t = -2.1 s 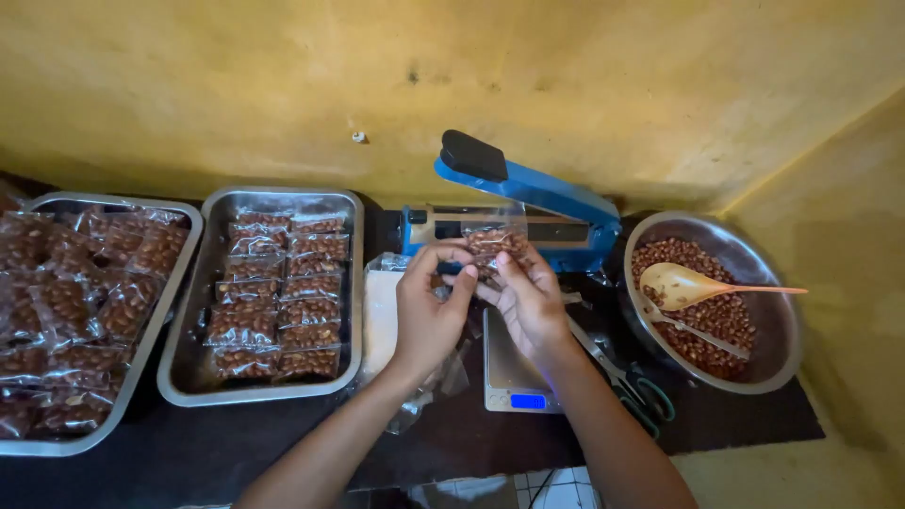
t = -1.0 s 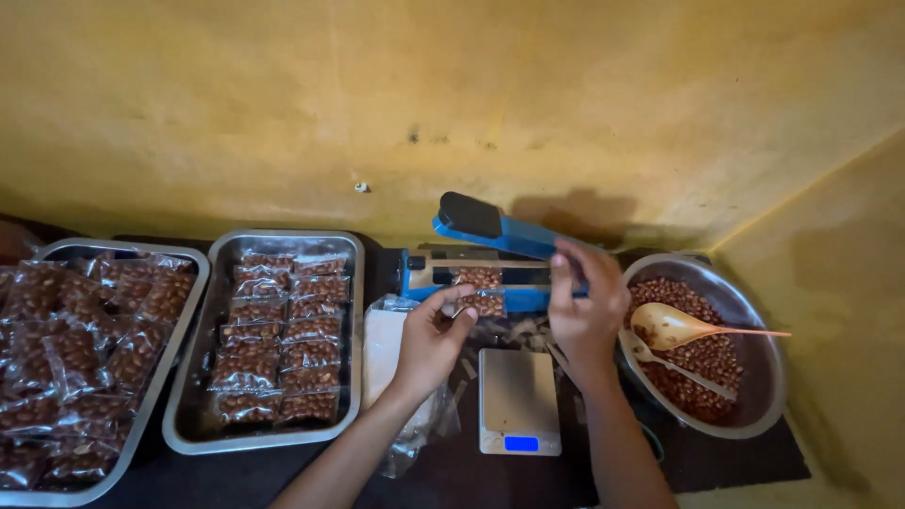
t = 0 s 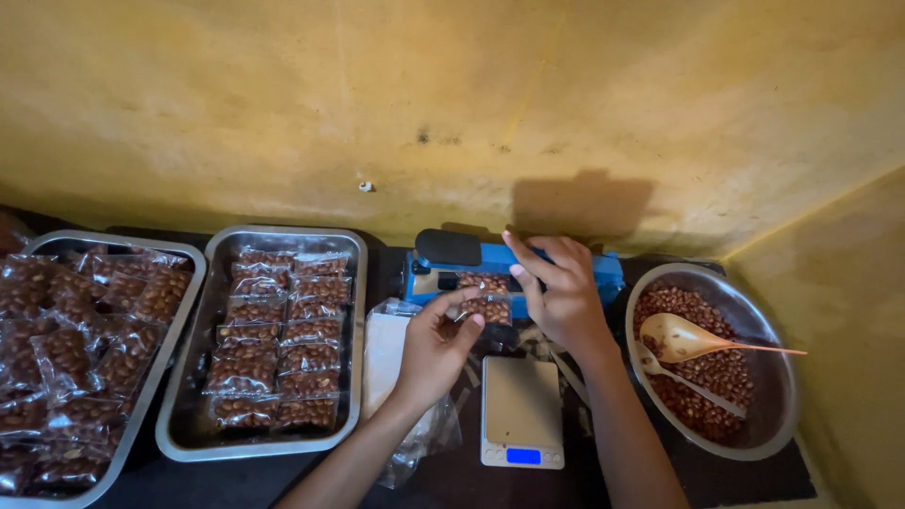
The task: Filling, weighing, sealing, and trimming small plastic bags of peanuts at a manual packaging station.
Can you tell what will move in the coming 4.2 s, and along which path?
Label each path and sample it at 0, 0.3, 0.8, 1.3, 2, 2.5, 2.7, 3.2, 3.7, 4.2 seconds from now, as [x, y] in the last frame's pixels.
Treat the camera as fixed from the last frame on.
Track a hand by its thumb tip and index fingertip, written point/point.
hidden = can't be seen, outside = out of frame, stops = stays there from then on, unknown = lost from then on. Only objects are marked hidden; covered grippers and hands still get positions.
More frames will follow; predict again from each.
left hand: [481, 320]/[477, 290] [483, 317]/[478, 286] [485, 317]/[479, 283] [436, 212]/[440, 210] [442, 210]/[448, 229] [440, 213]/[444, 230] [429, 215]/[444, 242] stops
right hand: [520, 263]/[506, 238] [519, 263]/[504, 238] [516, 269]/[502, 242] [512, 268]/[503, 246] [537, 281]/[536, 277] [509, 300]/[502, 299] [504, 301]/[497, 299] [499, 298]/[485, 310] [503, 296]/[486, 307] [500, 297]/[484, 301]

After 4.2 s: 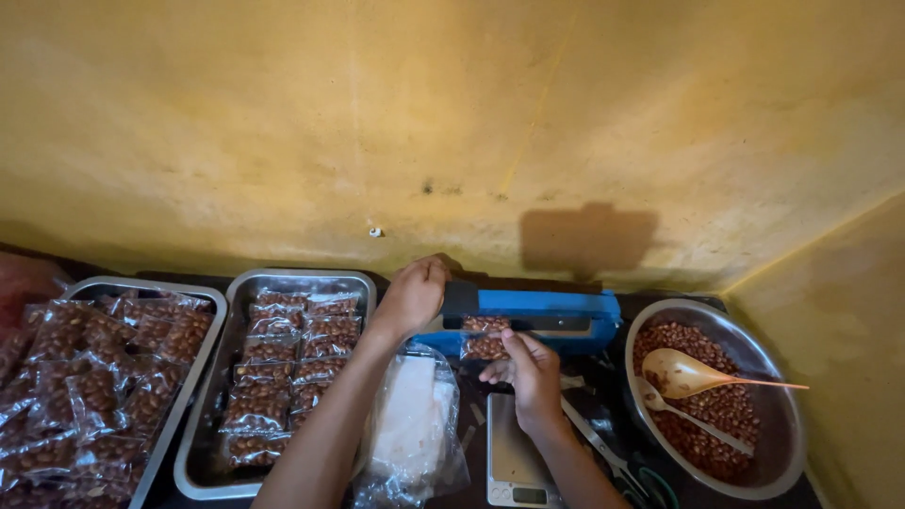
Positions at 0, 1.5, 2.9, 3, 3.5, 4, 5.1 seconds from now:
small clear bag of peanuts: [485, 336] [486, 339] [482, 347] [479, 351] [490, 374] [490, 371] [489, 380]
blue heat sealer lever arm: [520, 303] [519, 300] [531, 286] stops
left hand: [436, 259]/[451, 282] [444, 254]/[459, 266] [469, 360]/[457, 335] [468, 361]/[464, 333] [486, 382]/[489, 353] [482, 370]/[486, 370] [474, 369]/[476, 366]
right hand: [504, 335]/[490, 339] [504, 333]/[491, 341] [501, 355]/[480, 353] [501, 363]/[479, 365] [514, 374]/[513, 360] [504, 376]/[501, 365] [510, 372]/[529, 327]

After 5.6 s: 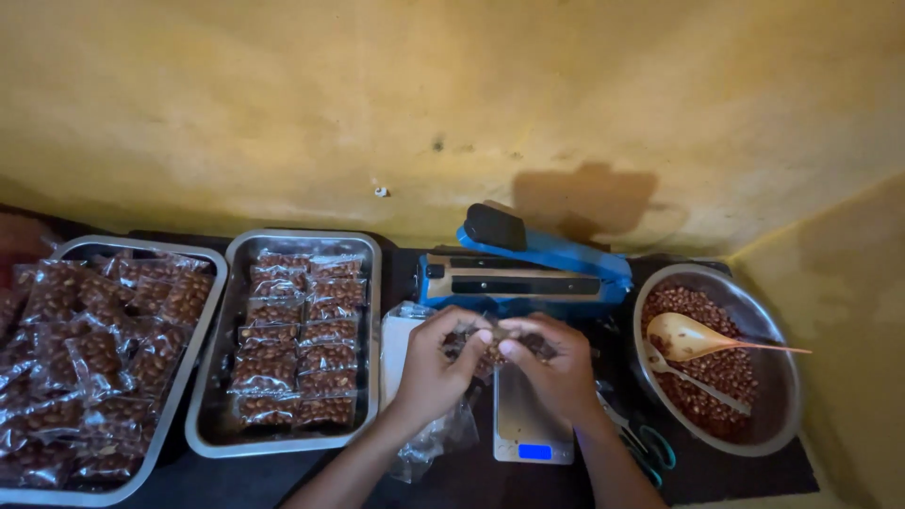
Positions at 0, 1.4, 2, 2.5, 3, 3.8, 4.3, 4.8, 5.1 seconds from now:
small clear bag of peanuts: [489, 346] [531, 384] [539, 347] [535, 350] [495, 338] [502, 353] stops
green and black scissors: [626, 430] [626, 430] [626, 430] [631, 436] [574, 449] [557, 433] stops
left hand: [485, 333]/[491, 331] [529, 384]/[530, 381] [552, 370]/[546, 356] [558, 365]/[537, 358] [514, 350]/[503, 324] [527, 366]/[508, 344] stops
right hand: [503, 343]/[500, 324] [542, 383]/[547, 367] [598, 412]/[601, 402] [638, 464]/[646, 447] [585, 493]/[545, 450] [564, 473]/[531, 431] [564, 474]/[529, 436] [556, 468]/[534, 441] [556, 471]/[534, 450]

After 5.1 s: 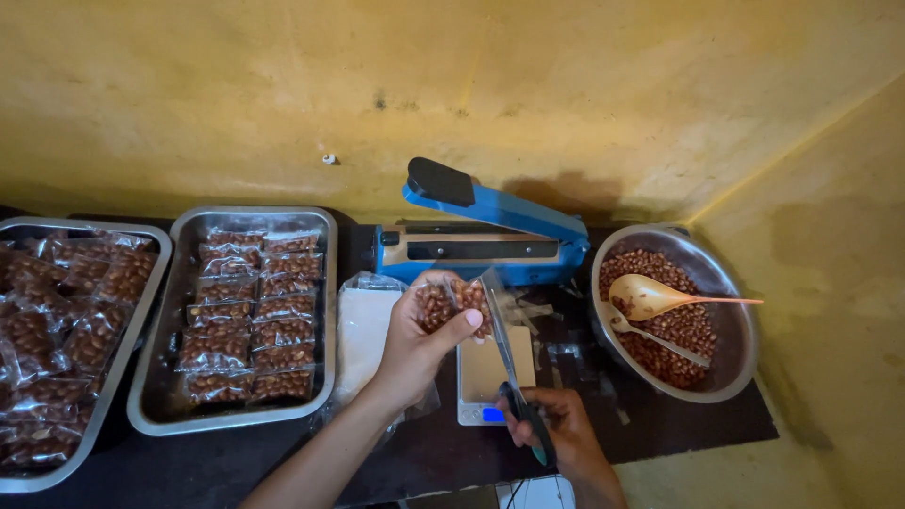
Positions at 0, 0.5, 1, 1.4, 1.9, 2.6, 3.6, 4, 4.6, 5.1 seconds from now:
small clear bag of peanuts: [454, 305] [459, 309] [463, 314] [467, 314] [485, 319] [459, 297] [454, 310] [466, 322] [482, 321] [479, 319]
green and black scissors: [515, 387] [515, 393] [516, 394] [541, 366] [536, 335] [540, 308] [514, 382] [548, 355] [566, 359] [598, 371]
left hand: [478, 314]/[465, 295] [484, 320]/[470, 301] [489, 323]/[477, 304] [491, 322]/[476, 307] [484, 319]/[461, 278] [466, 311]/[462, 297] [466, 326]/[458, 309] [479, 334]/[471, 322] stops
right hand: [515, 425]/[495, 409] [514, 427]/[495, 413] [514, 427]/[494, 417] [530, 402]/[516, 381] [505, 365]/[511, 354] [524, 343]/[531, 315] [523, 434]/[507, 405] [553, 397]/[575, 361] [578, 386]/[601, 363] [524, 346]/[514, 336]

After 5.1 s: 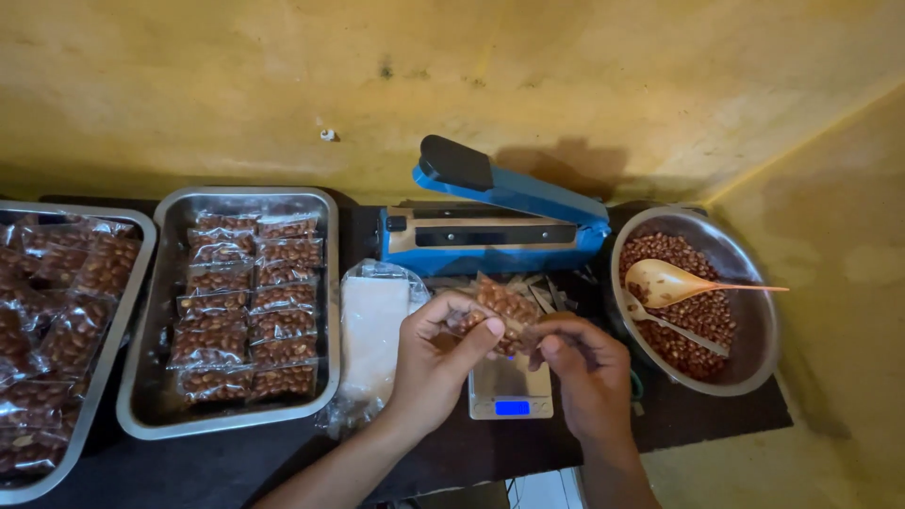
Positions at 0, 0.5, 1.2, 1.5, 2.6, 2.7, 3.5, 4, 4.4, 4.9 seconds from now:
small clear bag of peanuts: [498, 314] [524, 321] [515, 306] [516, 301] [469, 270] [465, 265] [459, 255] [449, 246] [453, 236] [438, 223]
left hand: [498, 324]/[494, 324] [504, 326]/[511, 335] [502, 316]/[507, 311] [495, 301]/[498, 303] [480, 266]/[472, 271] [477, 260]/[468, 267] [444, 250]/[444, 259] [433, 243]/[437, 254] [425, 260]/[404, 237] [421, 246]/[418, 249]
right hand: [547, 342]/[534, 331] [555, 335]/[554, 331] [537, 319]/[537, 313] [532, 302]/[531, 284] [489, 268]/[492, 272] [482, 261]/[483, 265] [474, 249]/[472, 254] [461, 248]/[461, 257] [473, 237]/[467, 244] [525, 232]/[521, 218]

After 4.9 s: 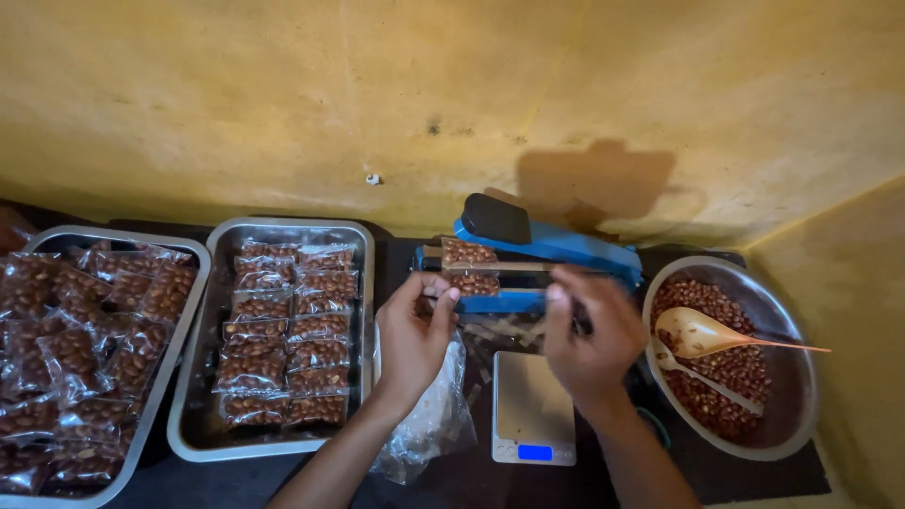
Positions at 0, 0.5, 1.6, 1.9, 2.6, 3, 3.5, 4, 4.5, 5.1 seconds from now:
blue heat sealer lever arm: [546, 240] [525, 256] stops
left hand: [452, 291]/[449, 293] [453, 290]/[451, 290] [451, 292]/[455, 290] [452, 291]/[456, 289] [453, 291]/[446, 281] [445, 196]/[440, 210] [434, 212]/[444, 217] [436, 212]/[445, 215] [434, 212]/[442, 218] [433, 214]/[445, 222]
right hand: [555, 288]/[553, 273] [511, 261]/[498, 241] [506, 263]/[494, 245] [507, 257]/[497, 237] [502, 258]/[493, 237] [503, 259]/[492, 240] [527, 248]/[507, 235] [463, 187]/[449, 189] [450, 203]/[437, 202] [451, 210]/[438, 199]

